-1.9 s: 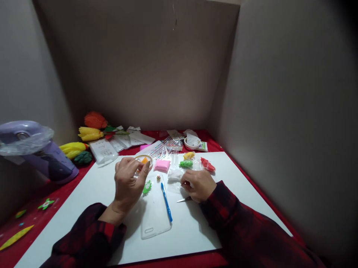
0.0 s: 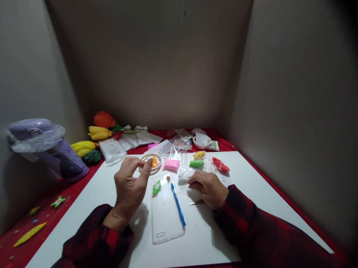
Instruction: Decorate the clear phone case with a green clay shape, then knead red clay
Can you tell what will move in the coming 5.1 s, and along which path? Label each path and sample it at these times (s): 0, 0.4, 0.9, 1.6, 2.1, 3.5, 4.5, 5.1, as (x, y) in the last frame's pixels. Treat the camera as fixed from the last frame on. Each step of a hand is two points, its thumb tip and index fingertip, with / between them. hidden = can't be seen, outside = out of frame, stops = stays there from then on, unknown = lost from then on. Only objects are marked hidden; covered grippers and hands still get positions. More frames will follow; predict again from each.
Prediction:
left hand: (150, 163)/(148, 170) (159, 171)/(161, 174) (184, 192)/(187, 194) (175, 180)/(176, 182) (159, 172)/(160, 173) (150, 174)/(152, 176) (149, 177)/(150, 177) (144, 182)/(148, 183)
right hand: (192, 183)/(190, 186) (188, 181)/(193, 188) (183, 185)/(189, 197) (195, 174)/(188, 188) (183, 200)/(183, 206) (163, 221)/(175, 221) (178, 193)/(179, 199) (180, 201)/(178, 200)

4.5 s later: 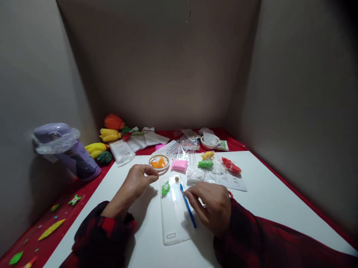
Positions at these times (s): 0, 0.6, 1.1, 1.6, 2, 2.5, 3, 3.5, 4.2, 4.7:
blue clay sculpting tool: (188, 206) (187, 200) (183, 196) (180, 194) (181, 193) (184, 194) (185, 194) (185, 194) (174, 202) (173, 204)
left hand: (158, 177)/(159, 178) (154, 183)/(157, 183) (157, 186)/(160, 187) (167, 183)/(163, 182) (167, 182)/(165, 182) (162, 187)/(165, 186) (162, 189)/(165, 189) (163, 189)/(165, 190) (160, 180)/(160, 183) (164, 176)/(160, 180)
right hand: (188, 194)/(189, 201) (190, 203)/(188, 202) (191, 199)/(187, 200) (189, 199)/(181, 198) (188, 198)/(181, 196) (188, 197)/(182, 195) (189, 197)/(182, 194) (189, 197)/(182, 194) (190, 211)/(176, 209) (189, 215)/(175, 212)

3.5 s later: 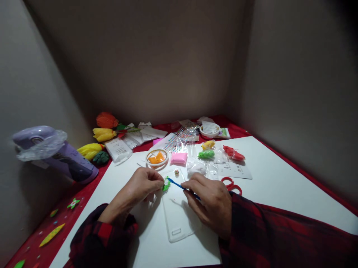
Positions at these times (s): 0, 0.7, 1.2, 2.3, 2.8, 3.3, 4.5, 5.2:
blue clay sculpting tool: (184, 188) (173, 198) (172, 200) (186, 192) (190, 191) (192, 191) (193, 191) (194, 194)
clear phone case with green clay decoration: (178, 205) (178, 205) (174, 207) (179, 212) (182, 216) stops
left hand: (162, 185)/(164, 186) (158, 176)/(159, 179) (162, 171)/(158, 176) (165, 176)/(162, 167) (167, 177)/(164, 169) stops
right hand: (188, 191)/(181, 189) (190, 206)/(176, 206) (190, 210)/(175, 208) (190, 195)/(178, 194) (192, 193)/(181, 194) (194, 193)/(184, 193) (195, 193)/(185, 192) (196, 197)/(186, 194)

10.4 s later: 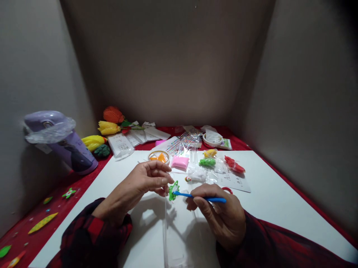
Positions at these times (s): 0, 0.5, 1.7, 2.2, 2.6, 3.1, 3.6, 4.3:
blue clay sculpting tool: (200, 197) (197, 197) (200, 198) (200, 204) (199, 210) stops
right hand: (196, 197)/(192, 200) (195, 198)/(191, 200) (198, 200)/(192, 203) (200, 203)/(190, 208) (198, 209)/(188, 214) (197, 210)/(188, 215) stops

